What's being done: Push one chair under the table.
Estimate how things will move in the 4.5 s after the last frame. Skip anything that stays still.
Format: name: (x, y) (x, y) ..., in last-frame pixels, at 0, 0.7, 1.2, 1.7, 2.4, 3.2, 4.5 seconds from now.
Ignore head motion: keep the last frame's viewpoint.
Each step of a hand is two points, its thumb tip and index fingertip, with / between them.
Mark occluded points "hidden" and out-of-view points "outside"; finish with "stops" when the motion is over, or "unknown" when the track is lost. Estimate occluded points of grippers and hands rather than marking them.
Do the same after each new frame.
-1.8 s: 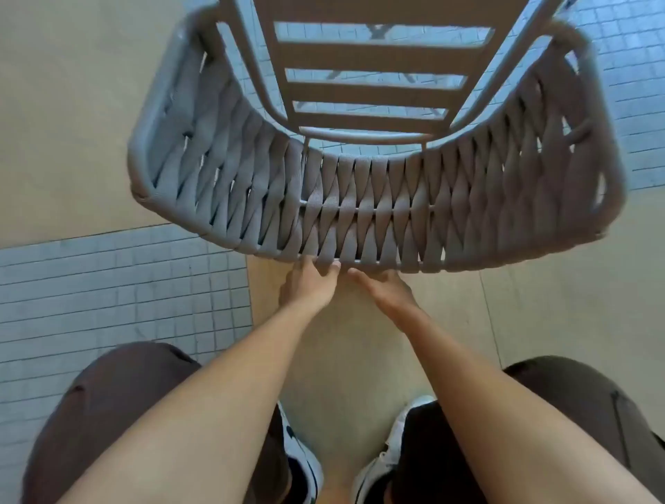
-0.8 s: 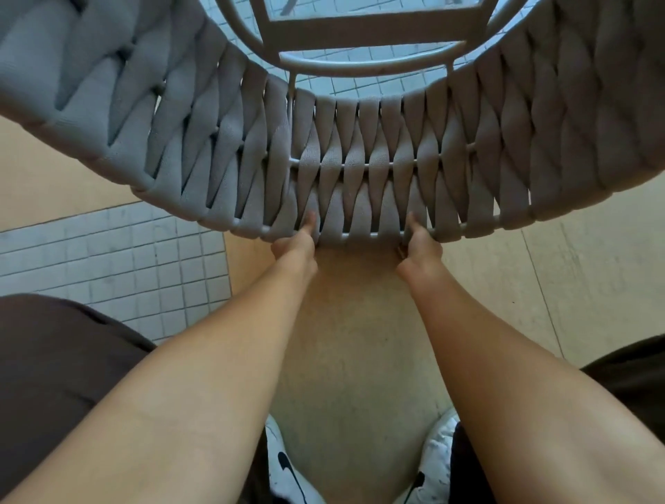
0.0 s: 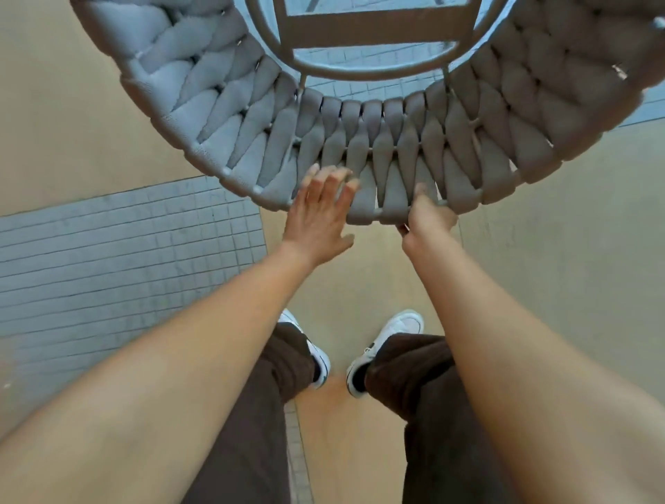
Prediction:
grey woven chair with slatted seat: (374, 62) outside outside outside outside outside outside
left hand: (354, 237)/(353, 183) (281, 225)/(315, 163) (202, 95)/(246, 65) outside outside outside outside
right hand: (415, 184)/(430, 204) (368, 241)/(422, 107) (302, 94)/(331, 81) outside outside outside outside

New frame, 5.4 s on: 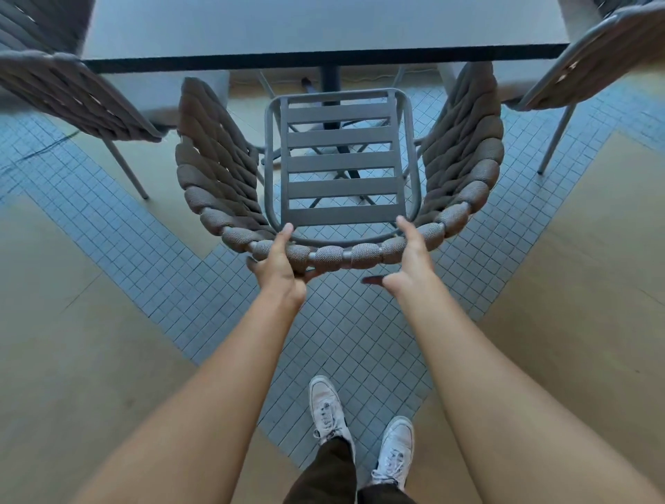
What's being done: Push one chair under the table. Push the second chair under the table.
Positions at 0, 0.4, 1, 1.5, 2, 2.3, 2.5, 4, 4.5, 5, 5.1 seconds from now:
grey woven chair with slatted seat: (341, 166) (343, 166) (345, 170) (357, 189) stops
left hand: (294, 226)/(277, 243) (313, 238)/(297, 236) (309, 242)/(300, 256) (463, 367)/(413, 314) outside outside outside outside outside outside outside
right hand: (391, 215)/(403, 249) (382, 236)/(386, 234) (386, 238)/(406, 255) (510, 351)/(539, 316) outside outside outside outside outside outside outside

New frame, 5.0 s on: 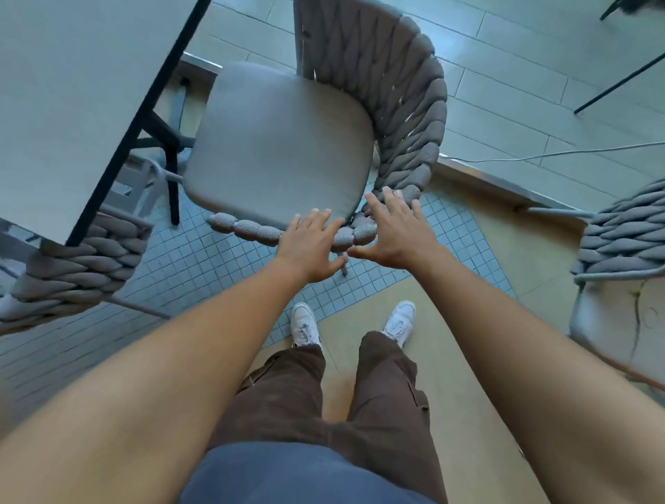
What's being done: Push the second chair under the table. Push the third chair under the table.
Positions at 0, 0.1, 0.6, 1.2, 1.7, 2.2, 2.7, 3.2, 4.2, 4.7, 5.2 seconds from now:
grey woven chair with seat cushion: (306, 135) (306, 135) (306, 135) (299, 156) (290, 153) (288, 157) (273, 153) (270, 151) (286, 125) stops
left hand: (348, 255)/(339, 215) (355, 251)/(344, 211) (387, 233)/(369, 206) (354, 246)/(352, 221) (387, 231)/(364, 203) (396, 210)/(369, 208) (386, 195)/(357, 200) (385, 195)/(358, 198) (312, 338)/(268, 336) (217, 484)/(173, 490) outside
right hand: (347, 246)/(370, 188) (357, 245)/(374, 185) (400, 234)/(388, 199) (364, 234)/(374, 221) (388, 228)/(375, 207) (400, 191)/(401, 177) (386, 187)/(381, 169) (392, 182)/(386, 168) (323, 320)/(287, 290) (218, 460)/(174, 424) (52, 486)/(17, 449)

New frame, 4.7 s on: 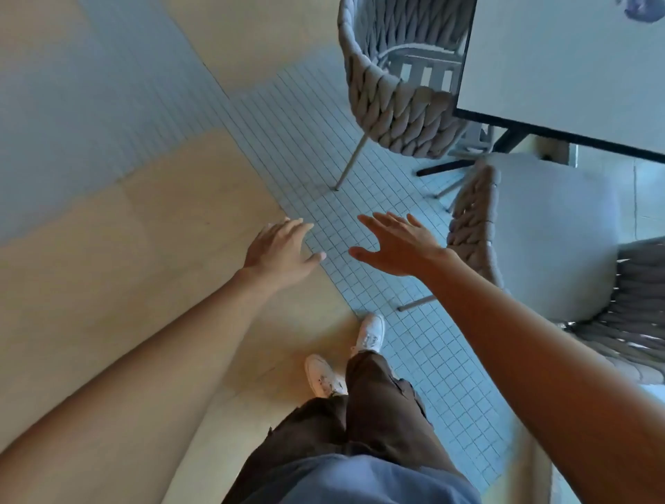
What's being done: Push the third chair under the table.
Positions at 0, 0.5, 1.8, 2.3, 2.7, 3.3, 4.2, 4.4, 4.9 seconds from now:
left hand: (324, 251)/(309, 219) (293, 140)/(277, 119) outside outside outside outside outside outside outside
right hand: (351, 249)/(361, 211) (313, 140)/(323, 112) outside outside outside outside outside outside outside

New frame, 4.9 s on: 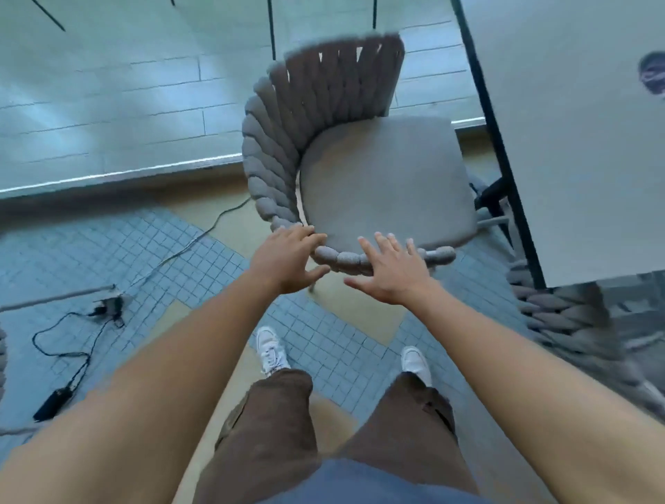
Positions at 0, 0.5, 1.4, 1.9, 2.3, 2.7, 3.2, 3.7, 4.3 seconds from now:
grey woven chair with seat cushion: (364, 171) (362, 179) (380, 162) (380, 161) (384, 159) (395, 153) stops
left hand: (328, 267)/(322, 234) (309, 262)/(310, 241) (326, 259)/(342, 236) (271, 170)/(290, 164) (280, 160)/(287, 157) (292, 150)/(299, 146) (284, 158)/(311, 152) (292, 191)/(319, 177) (300, 181)/(315, 171)
right hand: (345, 276)/(363, 235) (311, 264)/(344, 259) (344, 257)/(371, 251) (269, 189)/(301, 192) (275, 175)/(297, 192) (292, 164)/(314, 178) (291, 163)/(315, 174) (299, 196)/(334, 199) (300, 187)/(328, 199)

